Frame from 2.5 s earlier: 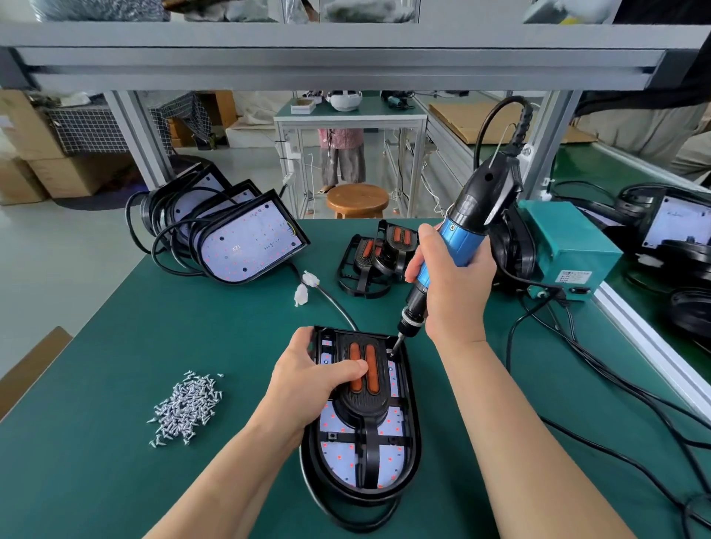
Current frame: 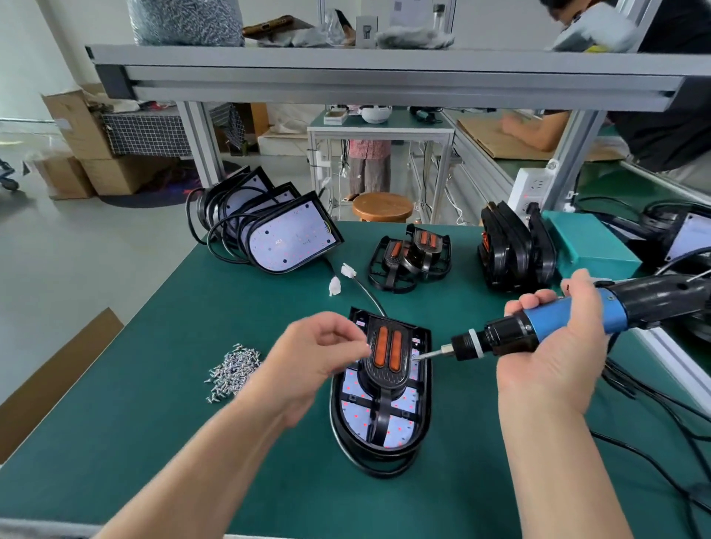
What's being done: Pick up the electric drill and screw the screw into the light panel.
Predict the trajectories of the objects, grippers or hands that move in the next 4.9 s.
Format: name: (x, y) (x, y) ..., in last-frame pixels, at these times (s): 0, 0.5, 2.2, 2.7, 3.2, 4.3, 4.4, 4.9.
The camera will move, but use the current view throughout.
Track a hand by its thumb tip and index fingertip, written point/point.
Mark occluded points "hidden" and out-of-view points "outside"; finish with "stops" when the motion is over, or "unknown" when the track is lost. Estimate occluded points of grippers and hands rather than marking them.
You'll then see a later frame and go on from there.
blue and black electric screwdriver: hidden (583, 312) (578, 316) (598, 311) (599, 313) (593, 300) (585, 295) (565, 296)

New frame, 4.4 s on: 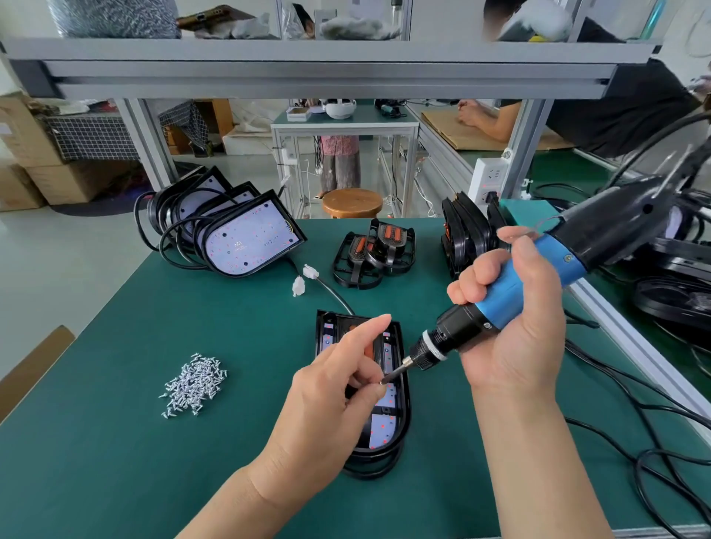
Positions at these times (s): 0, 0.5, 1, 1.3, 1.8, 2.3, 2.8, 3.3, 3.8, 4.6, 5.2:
blue and black electric screwdriver: (524, 280) (511, 281) (475, 278) (466, 283) (459, 289) (478, 298) (447, 290) (476, 289) (522, 322) (512, 336) (504, 335)
light panel with black and orange cover: (378, 395) (378, 395) (362, 385) stops
left hand: (374, 384)/(393, 318) (374, 378)/(364, 309) (368, 363)/(326, 353) (369, 364)/(330, 354) (369, 361)/(328, 353) (372, 364)/(335, 352) (372, 363)/(333, 352) (373, 364)/(336, 353) (373, 363)/(338, 354) (282, 316)/(280, 327) (230, 366)/(220, 364)
right hand: (505, 238)/(501, 239) (489, 243)/(498, 257) (434, 262)/(446, 270) (425, 269)/(439, 276) (413, 281)/(428, 295) (431, 292)/(435, 278) (400, 297)/(417, 297) (434, 282)/(437, 272) (519, 286)/(514, 297) (516, 298)/(503, 308) (511, 297)/(496, 307)

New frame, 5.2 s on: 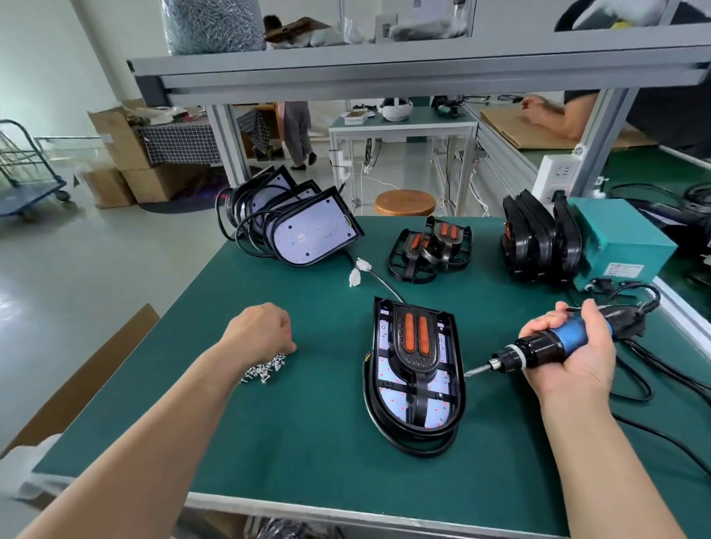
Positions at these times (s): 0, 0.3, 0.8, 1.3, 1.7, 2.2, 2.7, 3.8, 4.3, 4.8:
blue and black electric screwdriver: (569, 336) (567, 334) (568, 282) (558, 287) (554, 289) (540, 282) (484, 254) (424, 263) (463, 238) (558, 322)
left hand: (292, 344)/(285, 341) (299, 322)/(301, 323) (415, 361)/(422, 335) (409, 357)/(416, 328) (404, 352)/(412, 324) (374, 319)/(371, 311) (414, 332)/(386, 348) (398, 341)/(383, 353) (405, 333)/(382, 346) (323, 318)/(324, 328)
right hand: (578, 297)/(560, 306) (578, 295)/(559, 306) (568, 233)/(560, 248) (553, 238)/(550, 251) (550, 243)/(548, 256) (527, 241)/(531, 249) (439, 237)/(452, 245) (375, 270)/(393, 276) (408, 237)/(415, 220) (581, 283)/(546, 287)

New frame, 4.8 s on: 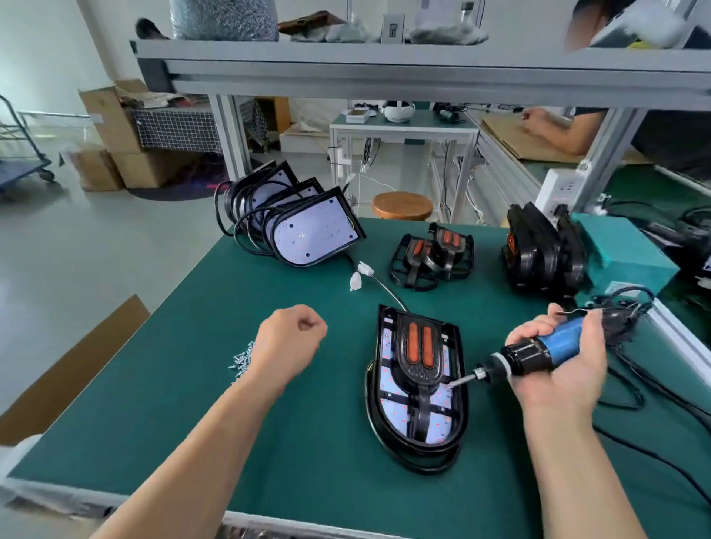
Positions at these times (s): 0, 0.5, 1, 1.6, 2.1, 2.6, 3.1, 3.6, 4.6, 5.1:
blue and black electric screwdriver: (562, 341) (559, 343) (560, 346) (577, 299) (574, 300) (564, 304) (551, 291) (491, 212) (468, 210) (454, 206)
left hand: (322, 324)/(323, 334) (271, 365)/(283, 364) (276, 351)/(280, 354) (423, 360)/(414, 345) (419, 362)/(416, 351) (410, 362)/(417, 351) (404, 352)/(402, 318) (421, 344)/(392, 329) (421, 344)/(398, 326) (420, 344)/(398, 326)
right hand: (588, 304)/(552, 306) (575, 308)/(543, 309) (570, 305)/(541, 311) (583, 249)/(566, 268) (580, 251)/(562, 269) (563, 260)/(556, 272) (545, 252)/(544, 263) (471, 195)/(481, 205) (446, 202)/(456, 213) (423, 205)/(433, 210)

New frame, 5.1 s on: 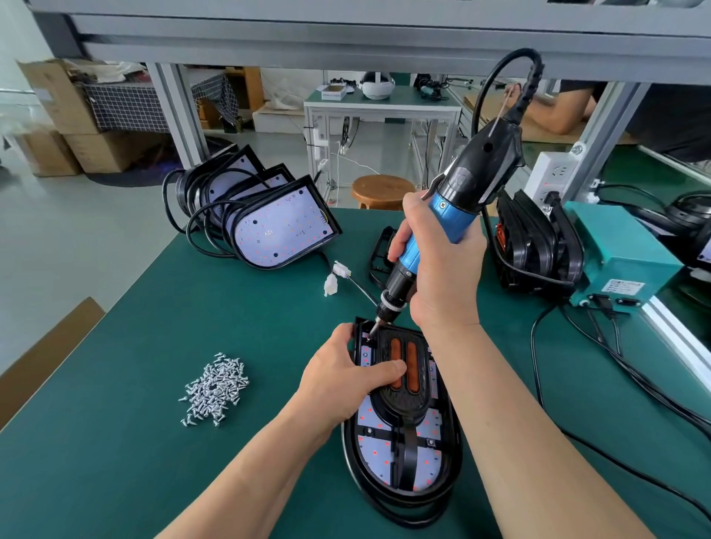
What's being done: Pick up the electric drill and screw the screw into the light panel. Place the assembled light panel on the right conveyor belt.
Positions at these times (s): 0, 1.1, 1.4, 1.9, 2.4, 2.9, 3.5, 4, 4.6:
blue and black electric screwdriver: (447, 217) (492, 196) (586, 268) (602, 356) (613, 362) stops
light panel with black and orange cover: (403, 409) (403, 412) (402, 413) (395, 414) (381, 401) (390, 412) (529, 385) outside outside
left hand: (404, 366)/(379, 340) (404, 367)/(378, 343) (403, 366)/(378, 339) (359, 348)/(374, 346) (342, 355)/(354, 339) (350, 351)/(365, 337) (408, 398)/(406, 354) (448, 388)/(450, 336) (455, 406)/(454, 340)
right hand: (405, 202)/(417, 207) (434, 170)/(449, 170) (551, 231)/(556, 245) (561, 358)/(606, 354) (419, 357)/(427, 368) (415, 366)/(418, 363) (557, 350)/(564, 326) outside outside

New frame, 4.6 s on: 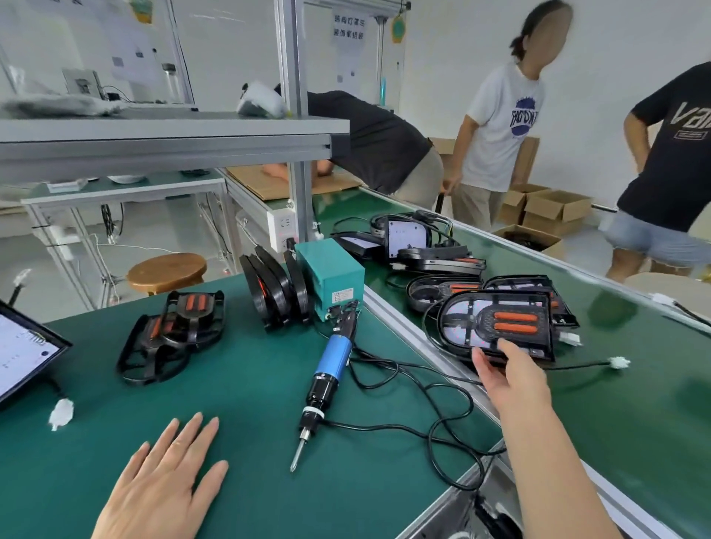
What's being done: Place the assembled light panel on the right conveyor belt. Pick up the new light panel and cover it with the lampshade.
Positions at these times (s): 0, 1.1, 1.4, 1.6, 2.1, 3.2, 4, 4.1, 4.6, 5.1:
light panel with black and orange cover: (497, 323) (515, 298) (519, 311) (511, 323) (489, 338) hidden hidden hidden hidden hidden
bare white light panel with black rim: (20, 350) (20, 350) (20, 350) (20, 350) (20, 350) (20, 350) (2, 371) (12, 370) (32, 382) (103, 421)
black lampshade frame with orange strips: (153, 346) (153, 346) (153, 346) (153, 346) (153, 346) (181, 346) (173, 364) (173, 361) (191, 335) (202, 331)
left hand: (214, 467)/(220, 400) (209, 470)/(217, 401) (209, 468)/(219, 402) (209, 465)/(218, 402) (227, 447)/(217, 400) (158, 455)/(169, 411) outside outside outside (8, 489)/(20, 501)
right hand: (492, 340)/(493, 342) (509, 316)/(509, 317) (481, 300)/(488, 308) (456, 301)/(459, 316) (347, 309)/(342, 305) (180, 381)/(196, 373) (158, 373)/(174, 381) (164, 363)/(178, 373) (220, 324)/(209, 337) (209, 362)/(203, 348)

